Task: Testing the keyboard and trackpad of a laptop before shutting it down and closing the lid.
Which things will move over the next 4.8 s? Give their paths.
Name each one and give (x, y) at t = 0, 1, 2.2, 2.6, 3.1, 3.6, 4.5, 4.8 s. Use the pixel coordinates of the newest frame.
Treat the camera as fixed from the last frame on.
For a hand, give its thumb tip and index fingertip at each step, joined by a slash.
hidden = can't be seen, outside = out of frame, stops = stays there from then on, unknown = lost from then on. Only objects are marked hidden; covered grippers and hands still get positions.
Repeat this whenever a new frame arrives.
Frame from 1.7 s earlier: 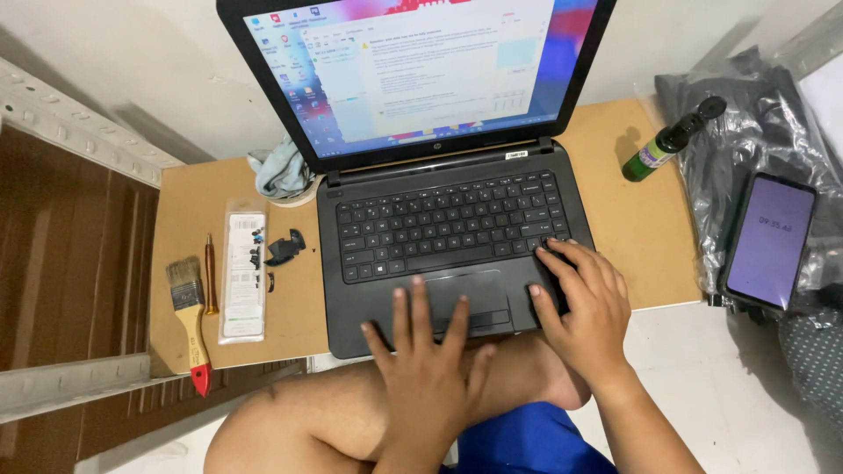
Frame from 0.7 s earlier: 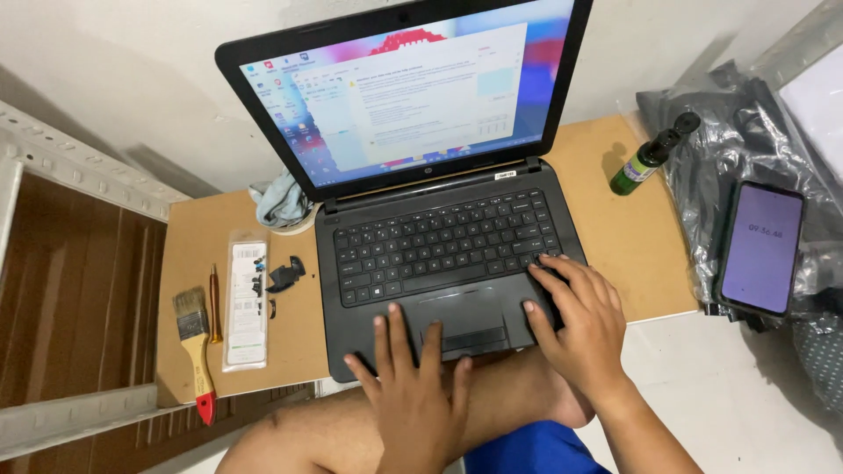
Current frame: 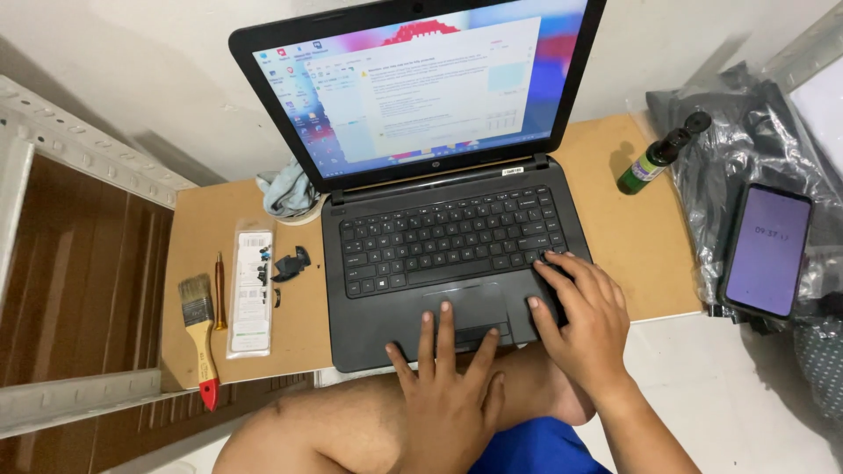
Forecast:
left hand: (498, 379)/(496, 333) (471, 364)/(439, 310) (389, 283)/(373, 242) (391, 275)/(395, 211) (394, 276)/(397, 216) (480, 357)/(439, 302) (474, 359)/(445, 308) (476, 359)/(445, 308)

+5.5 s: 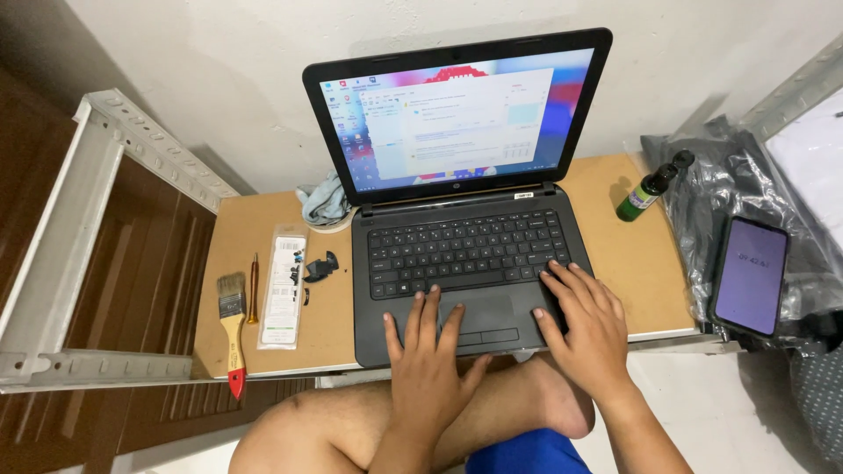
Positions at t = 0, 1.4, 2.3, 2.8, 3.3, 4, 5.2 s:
left hand: (488, 358)/(460, 308) (492, 353)/(454, 302) (490, 359)/(460, 310) (586, 402)/(592, 362) (615, 395)/(620, 349) (386, 340)/(349, 308) (376, 344)/(352, 307)
right hand: (540, 310)/(543, 274) (528, 284)/(539, 239) (596, 315)/(601, 277) (583, 321)/(600, 276) (589, 331)/(600, 279) (555, 345)/(595, 272) (558, 350)/(595, 275)

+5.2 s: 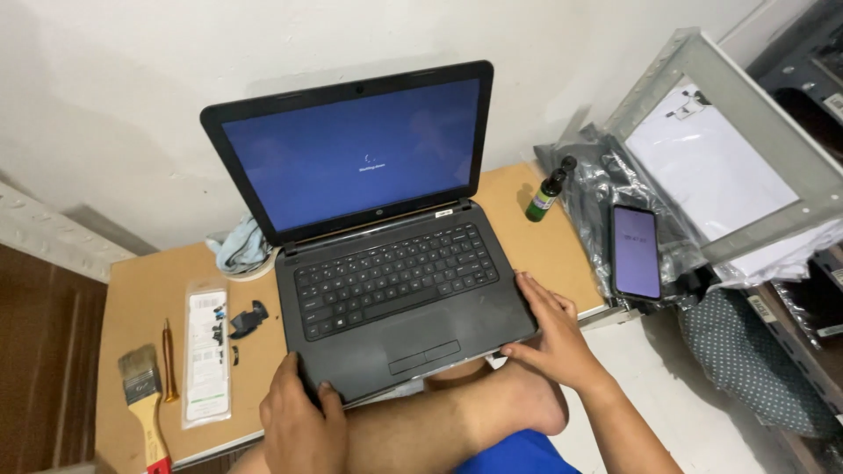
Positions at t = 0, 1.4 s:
small green bottle with black cap: (545, 196) (563, 200)
right hand: (500, 352)/(518, 275) (550, 201)/(603, 145)

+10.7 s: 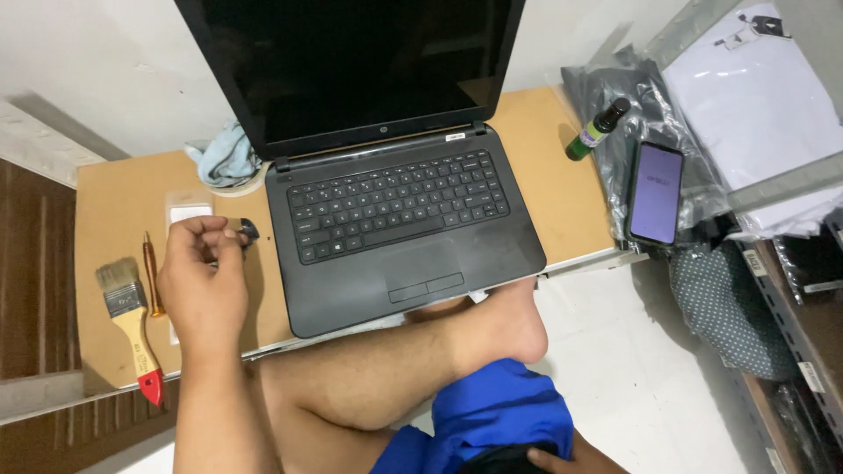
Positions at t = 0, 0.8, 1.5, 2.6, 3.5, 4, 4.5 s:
left hand: (222, 238)/(223, 227) (257, 247)/(262, 241) (273, 258)/(271, 238) (268, 235)/(274, 232) (412, 332)/(433, 343) (382, 313)/(421, 322) (394, 318)/(418, 331)
right hand: (526, 458)/(497, 412) (542, 252)/(539, 232) (507, 166)/(501, 153) (515, 169)/(507, 158) outside outside (441, 4)/outside

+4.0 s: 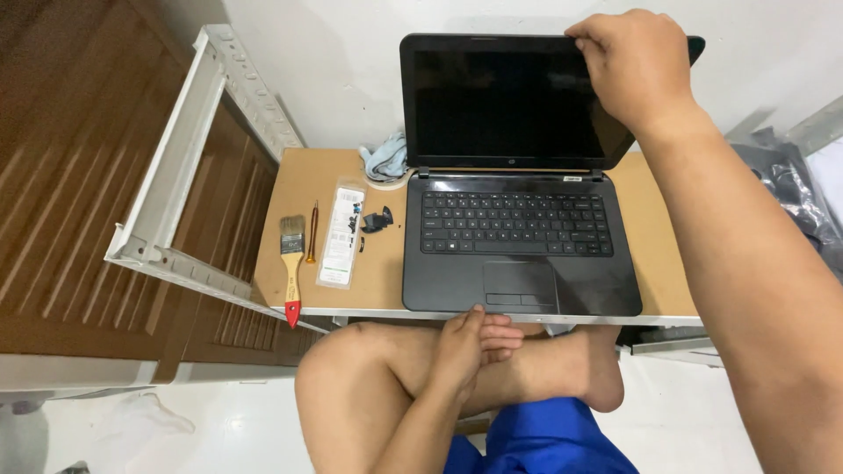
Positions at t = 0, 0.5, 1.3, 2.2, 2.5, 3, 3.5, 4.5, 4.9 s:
black HP laptop: (512, 178) (514, 179) (515, 198) (520, 227) (532, 222) (531, 228) (520, 239) (504, 241) (523, 238)
left hand: (479, 305)/(510, 323) (490, 309)/(508, 328) (394, 195)/(413, 172) (379, 189)/(405, 188) (379, 189)/(397, 195) (383, 166)/(400, 163) (419, 264)/(396, 256) (426, 268)/(397, 272) (442, 263)/(441, 252)
right hand: (589, 41)/(571, 36) (598, 63)/(578, 57) (595, 117)/(575, 106) (589, 231)/(571, 218) (588, 252)/(570, 238) (579, 274)/(564, 262) (560, 305)/(548, 298) (626, 299)/(626, 290) (654, 277)/(644, 277)

